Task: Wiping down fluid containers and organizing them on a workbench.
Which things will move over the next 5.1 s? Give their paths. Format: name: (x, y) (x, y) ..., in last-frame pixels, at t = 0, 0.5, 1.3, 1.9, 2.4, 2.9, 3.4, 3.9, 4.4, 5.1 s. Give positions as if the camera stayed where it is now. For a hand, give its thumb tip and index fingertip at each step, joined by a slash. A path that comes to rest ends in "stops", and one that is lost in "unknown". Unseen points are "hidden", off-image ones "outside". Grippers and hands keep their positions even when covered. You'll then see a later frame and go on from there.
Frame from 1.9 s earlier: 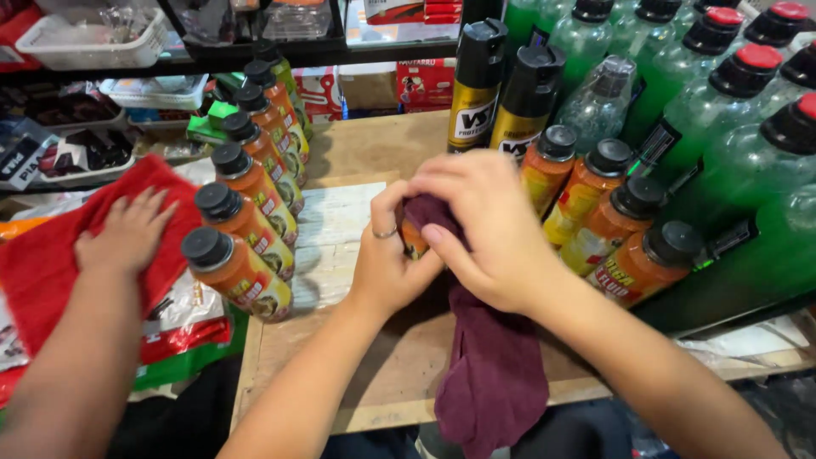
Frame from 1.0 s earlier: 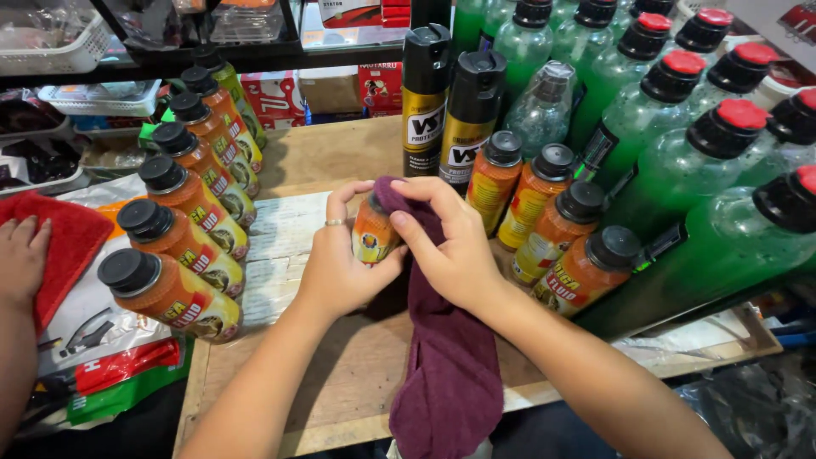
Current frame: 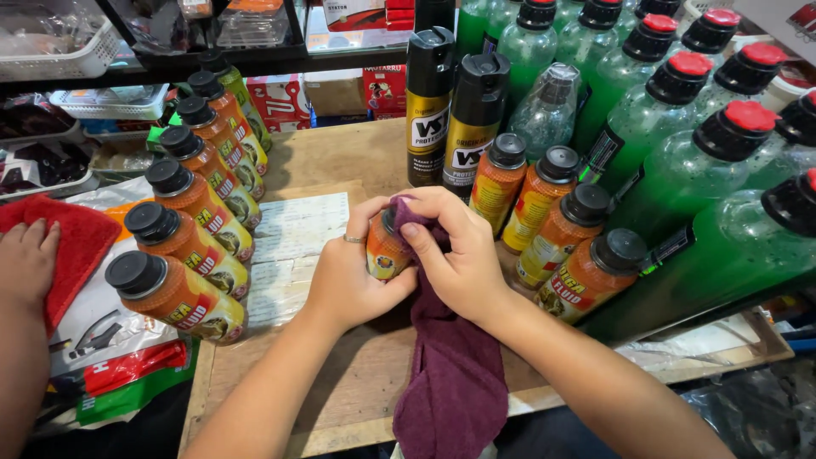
small orange fluid bottle with black cap: (388, 246) (389, 247) (394, 253) (389, 251) (378, 242) (382, 234) (378, 240) (375, 232) (364, 239) (363, 237)
left hand: (414, 273)/(389, 201) (412, 273)/(392, 201) (418, 284)/(400, 209) (416, 279)/(394, 201) (409, 259)/(385, 231) (386, 234)/(389, 206) (407, 258)/(372, 213) (395, 241)/(388, 206) (386, 245)/(383, 212) (384, 244)/(383, 214)
right hand: (407, 221)/(401, 209) (407, 223)/(416, 213) (400, 231)/(420, 223) (395, 232)/(415, 221) (397, 223)/(414, 208) (416, 199)/(412, 197) (416, 204)/(407, 212) (413, 205)/(407, 210) (390, 232)/(394, 212) (390, 229)/(393, 210)

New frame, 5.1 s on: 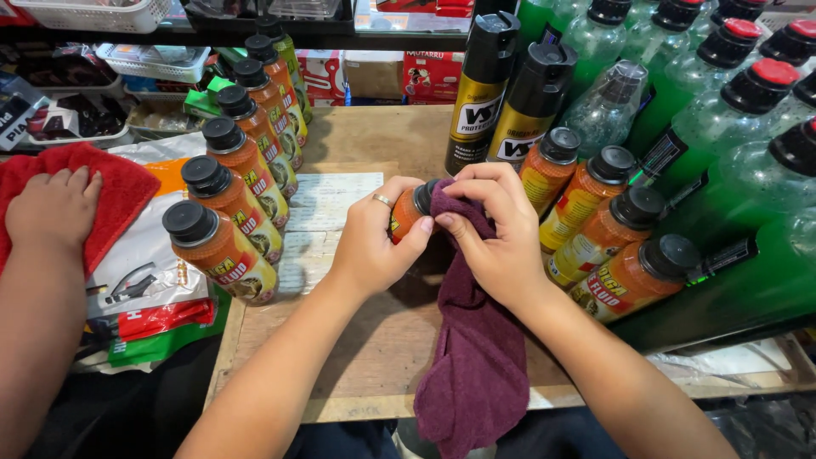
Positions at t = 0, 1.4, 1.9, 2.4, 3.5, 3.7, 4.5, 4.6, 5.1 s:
small orange fluid bottle with black cap: (408, 214) (404, 217) (399, 217) (405, 217) (427, 225) (428, 224) (443, 215) (441, 220) (441, 232)
purple cloth: (477, 338) (453, 350) (444, 353) (451, 352) (476, 338) (476, 337) (478, 333) (479, 337) (482, 343)
left hand: (428, 223)/(429, 194) (427, 230)/(420, 196) (420, 231)/(414, 198) (428, 230)/(422, 197) (444, 231)/(452, 210) (445, 231)/(452, 210) (462, 236)/(438, 173) (465, 241)/(432, 180) (461, 261)/(455, 202)
right hand: (439, 208)/(444, 189) (432, 215)/(443, 194) (427, 210)/(440, 190) (431, 215)/(442, 195) (449, 203)/(457, 196) (449, 205)/(460, 197) (471, 186)/(466, 178) (468, 190)/(460, 183) (486, 194)/(455, 200)

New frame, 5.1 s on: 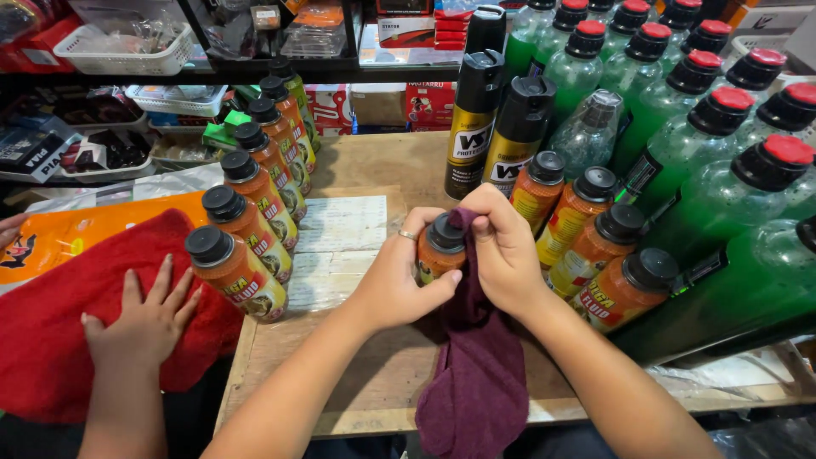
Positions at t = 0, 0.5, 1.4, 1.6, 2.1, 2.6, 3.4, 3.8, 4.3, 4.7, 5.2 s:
small orange fluid bottle with black cap: (440, 252) (444, 265) (424, 243) (424, 240) (423, 234) (421, 245) (420, 233) (420, 241) (417, 237) (437, 244) (445, 252)
left hand: (459, 280)/(453, 224) (471, 286)/(446, 227) (450, 250)/(426, 212) (449, 257)/(426, 209) (454, 253)/(431, 199) (453, 266)/(426, 218) (420, 226)/(427, 212) (433, 257)/(429, 221) (439, 267)/(420, 214) (463, 272)/(450, 220) (463, 286)/(448, 238)
right hand: (479, 217)/(451, 222) (483, 213)/(455, 235) (453, 221)/(439, 226) (457, 217)/(445, 224) (458, 210)/(447, 213) (467, 203)/(453, 211) (445, 217)/(454, 198) (440, 229)/(459, 206) (445, 219)/(440, 199) (456, 208)/(442, 193) (457, 211)/(438, 205)

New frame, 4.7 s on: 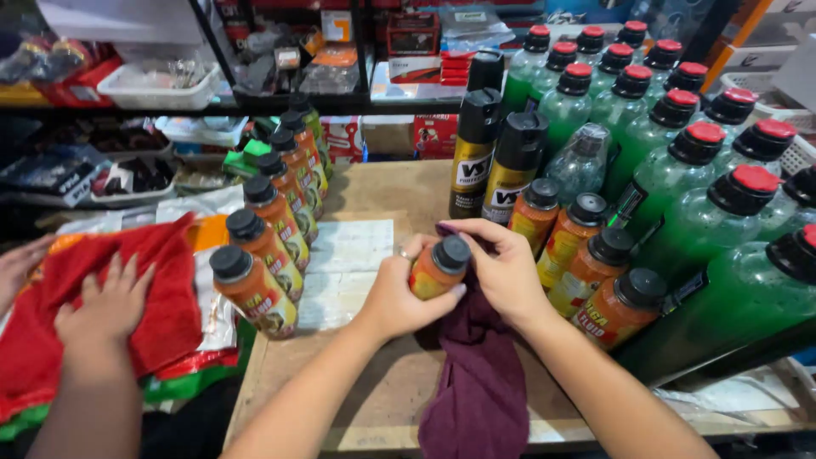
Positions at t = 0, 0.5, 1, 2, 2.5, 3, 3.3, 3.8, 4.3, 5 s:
small orange fluid bottle with black cap: (436, 270) (443, 278) (441, 280) (421, 262) (424, 260) (430, 265) (433, 265) stops
purple cloth: (477, 367) (477, 376) (471, 374) (457, 357) (461, 361) (468, 362) (473, 358) (471, 355) (473, 353) (469, 363)
left hand: (461, 296)/(448, 248) (461, 310)/(447, 265) (456, 313)/(447, 265) (444, 275)/(421, 225) (446, 277)/(419, 233) (454, 296)/(438, 226) (457, 297)/(439, 226) (454, 296)/(444, 228) stops
right hand: (453, 236)/(440, 222) (454, 239)/(436, 234) (455, 238)/(439, 231) (437, 251)/(435, 224) (424, 259)/(445, 236) (433, 252)/(446, 233) (437, 249)/(452, 233) (437, 252)/(458, 243) (440, 251)/(458, 242) (472, 237)/(452, 228)

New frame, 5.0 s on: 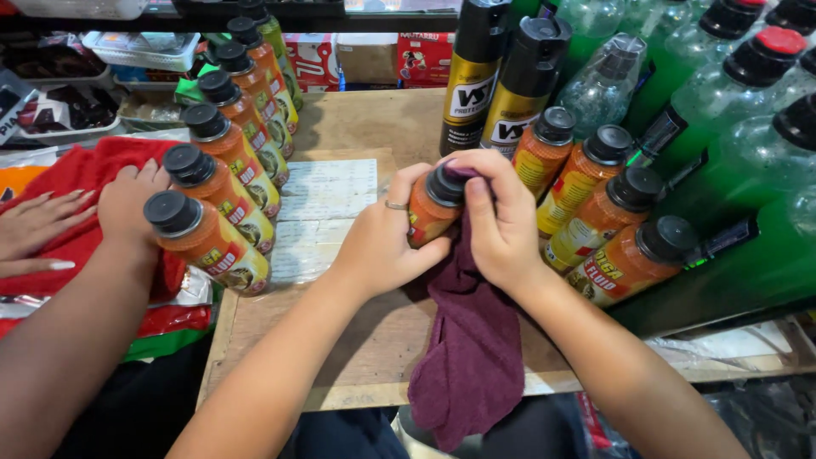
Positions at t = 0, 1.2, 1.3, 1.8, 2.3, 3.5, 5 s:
small orange fluid bottle with black cap: (432, 210) (431, 215) (431, 215) (420, 208) (423, 204) (426, 252) (420, 207)
purple cloth: (469, 329) (470, 327) (472, 328) (470, 326) (475, 320) (475, 338) (444, 322)
left hand: (444, 244)/(431, 168) (452, 253)/(439, 177) (455, 253)/(441, 176) (444, 232)/(393, 150) (450, 245)/(426, 172) (439, 271)/(444, 233) (435, 248)/(411, 152)
right hand: (477, 179)/(451, 168) (434, 206)/(461, 189) (434, 203)/(459, 185) (429, 200)/(456, 173) (430, 191)/(461, 165) (460, 161)/(447, 172) (422, 216)/(434, 167)

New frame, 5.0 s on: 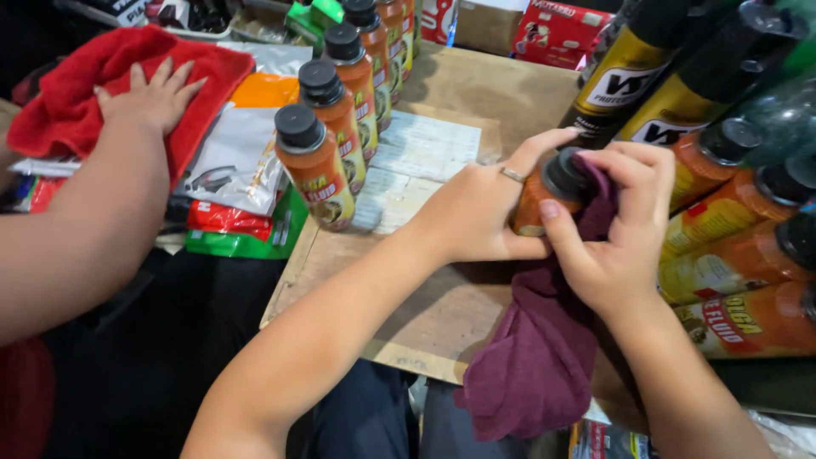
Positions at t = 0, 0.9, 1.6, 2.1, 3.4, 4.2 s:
small orange fluid bottle with black cap: (546, 195) (548, 203) (546, 199) (531, 195) (553, 203) (558, 209)
purple cloth: (539, 329) (527, 344) (524, 338) (520, 345) (550, 332) (541, 342)
left hand: (543, 245)/(563, 129) (553, 251)/(569, 165) (545, 251)/(536, 191) (536, 243)/(524, 200) (560, 249)/(547, 202) (571, 263)/(555, 178)
right hand: (548, 205)/(590, 154) (558, 196)/(615, 180) (549, 201)/(613, 179) (546, 195)/(586, 160) (603, 191)/(595, 130) (564, 201)/(613, 192)

